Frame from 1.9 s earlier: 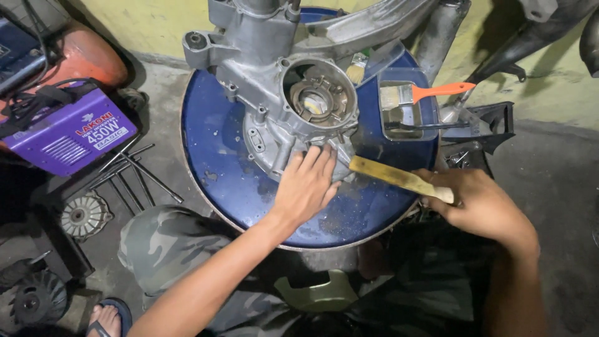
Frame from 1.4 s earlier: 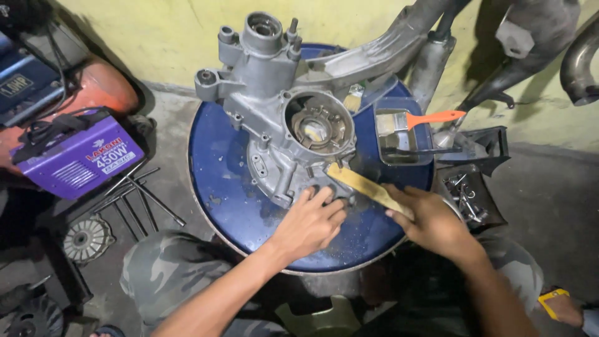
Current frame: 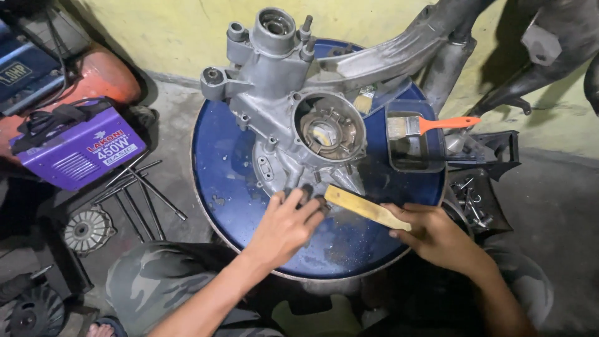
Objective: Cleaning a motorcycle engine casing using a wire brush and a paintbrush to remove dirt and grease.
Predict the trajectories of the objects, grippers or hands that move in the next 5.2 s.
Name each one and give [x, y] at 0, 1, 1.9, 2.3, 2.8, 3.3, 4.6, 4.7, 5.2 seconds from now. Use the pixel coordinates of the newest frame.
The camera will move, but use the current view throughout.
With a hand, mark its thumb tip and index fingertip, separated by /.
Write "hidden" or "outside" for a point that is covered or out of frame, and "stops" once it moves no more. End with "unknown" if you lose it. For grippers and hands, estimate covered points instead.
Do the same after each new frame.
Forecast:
wooden-handled wire brush: [366, 208] [360, 217] [361, 203] [355, 207] [360, 205] [366, 209] [463, 48] [442, 69] [356, 194]
left hand: [317, 216]/[319, 219] [315, 213]/[308, 199] [291, 200]/[290, 187] [290, 212]/[293, 183] [287, 210]/[290, 188] [301, 214]/[298, 187] [306, 210]/[310, 187] [305, 210]/[311, 186] [292, 212]/[296, 191]
right hand: [393, 233]/[381, 213] [389, 237]/[377, 208] [385, 226]/[373, 204] [381, 232]/[370, 209] [388, 228]/[378, 205] [394, 228]/[381, 199] [479, 91]/[492, 58] [473, 102]/[475, 74] [383, 202]/[371, 180]

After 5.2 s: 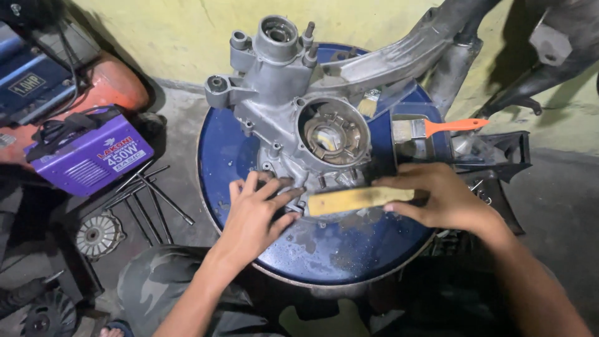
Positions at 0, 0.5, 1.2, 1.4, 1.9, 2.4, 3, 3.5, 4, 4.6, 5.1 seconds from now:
wooden-handled wire brush: [360, 199] [365, 202] [367, 193] [379, 197] [383, 182] [380, 181] [405, 179] [382, 176] [411, 170] [375, 180] [367, 198]
left hand: [296, 218]/[300, 196] [298, 222]/[297, 204] [302, 221]/[306, 203] [309, 221]/[310, 195] [320, 222]/[323, 200] [320, 224]/[323, 200] [321, 225]/[323, 199] [321, 227]/[322, 198] [319, 227]/[322, 198] [322, 227]/[324, 198] [321, 220]/[320, 193]
right hand: [387, 207]/[375, 185] [388, 210]/[379, 199] [388, 206]/[381, 192] [404, 207]/[394, 190] [413, 189]/[406, 169] [426, 192]/[425, 174] [407, 188]/[417, 177] [386, 188]/[395, 168] [420, 167]/[439, 157] [370, 188]/[370, 174] [383, 214]/[380, 203]

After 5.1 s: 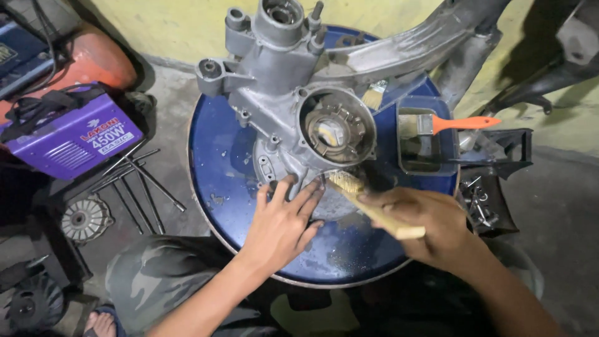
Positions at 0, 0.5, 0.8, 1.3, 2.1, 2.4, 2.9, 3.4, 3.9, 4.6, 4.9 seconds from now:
wooden-handled wire brush: [373, 207] [391, 226] [386, 218] [431, 192] [449, 149] [513, 125] [470, 119] [475, 130] [451, 159] [356, 234] [354, 230]
silver motorcycle engine casing: [314, 109] [313, 109] [313, 108] [314, 110] [314, 109] [317, 110] [317, 110] [310, 112] [307, 116] stops
left hand: [320, 222]/[319, 192] [317, 228]/[333, 209] [322, 223]/[320, 185] [320, 222]/[320, 195] [305, 209]/[299, 188] [305, 211]/[280, 170] [305, 212]/[291, 177] [282, 216]/[273, 177] [276, 217]/[269, 183] [292, 235]/[268, 188] [289, 235]/[268, 188]
right hand: [390, 226]/[387, 212] [406, 243]/[410, 227] [403, 241]/[407, 225] [441, 194]/[459, 180] [481, 139]/[501, 131] [555, 112]/[580, 115] [508, 101]/[524, 101] [508, 121]/[534, 112] [493, 174]/[492, 163] [372, 264]/[373, 234] [370, 263]/[370, 232]

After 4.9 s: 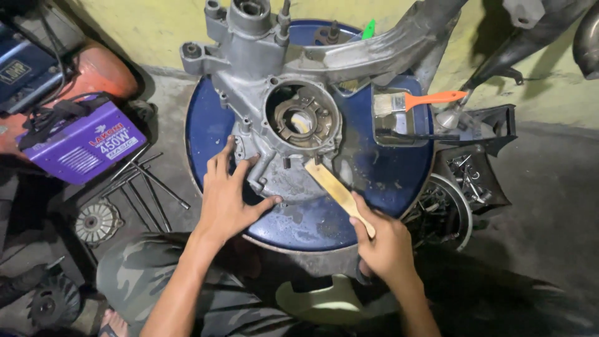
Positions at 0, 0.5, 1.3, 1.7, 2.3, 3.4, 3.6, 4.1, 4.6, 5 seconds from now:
wooden-handled wire brush: [339, 195] [365, 161] [344, 156] [345, 171] [345, 124] [372, 177] [350, 159] [344, 148] [342, 141] [326, 153]
left hand: [279, 199]/[257, 159] [278, 187]/[248, 139] [275, 189]/[252, 147] [308, 165]/[305, 140] [301, 143]/[294, 151] [304, 147]/[296, 154] [303, 148]/[296, 154] [294, 145]/[297, 150] [305, 145]/[296, 151] [316, 147]/[296, 152]
right hand: [355, 223]/[354, 196] [362, 200]/[373, 172] [338, 195]/[349, 168] [339, 207]/[352, 180] [340, 156]/[353, 132] [382, 221]/[385, 192] [356, 185]/[358, 161] [339, 179]/[349, 153] [338, 168]/[348, 143] [312, 192]/[334, 165]

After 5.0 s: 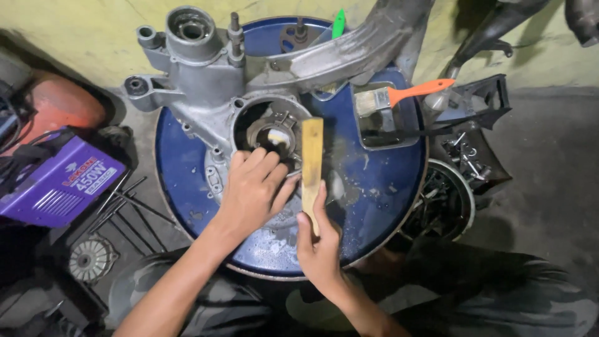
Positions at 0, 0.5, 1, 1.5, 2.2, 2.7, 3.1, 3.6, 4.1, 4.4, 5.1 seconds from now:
wooden-handled wire brush: [312, 173] [315, 198] [319, 166] [324, 133] [341, 131] [333, 120] [411, 147] [398, 121] [414, 121] [363, 143] [333, 198]
left hand: [298, 173]/[277, 182] [292, 174]/[278, 182] [298, 172]/[283, 179] [294, 175]/[284, 180] [282, 179]/[253, 141] [282, 183]/[260, 144] [280, 178]/[255, 145] [277, 180]/[252, 149] stops
right hand: [302, 218]/[322, 186] [321, 243]/[328, 206] [337, 204]/[337, 165] [345, 164]/[339, 133] [360, 162]/[354, 135] [349, 143]/[347, 119] [434, 178]/[439, 154] [422, 126]/[419, 116] [443, 145]/[442, 116] [375, 185]/[377, 159] [326, 233]/[337, 201]

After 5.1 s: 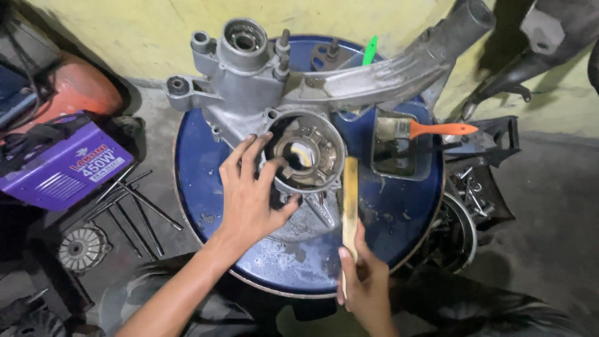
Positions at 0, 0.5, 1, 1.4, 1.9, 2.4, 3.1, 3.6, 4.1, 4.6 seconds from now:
wooden-handled wire brush: [350, 217] [352, 207] [363, 194] [358, 151] [353, 137] [347, 135] [349, 139] [348, 139] [356, 150] [343, 136]
right hand: [341, 252]/[353, 220] [342, 245]/[359, 213] [369, 234]/[377, 202] [366, 156]/[362, 148] [378, 159]/[380, 169] [374, 159]/[372, 153] [366, 166]/[356, 157] [356, 169]/[360, 161] [373, 196]/[383, 194] [345, 169]/[353, 164]

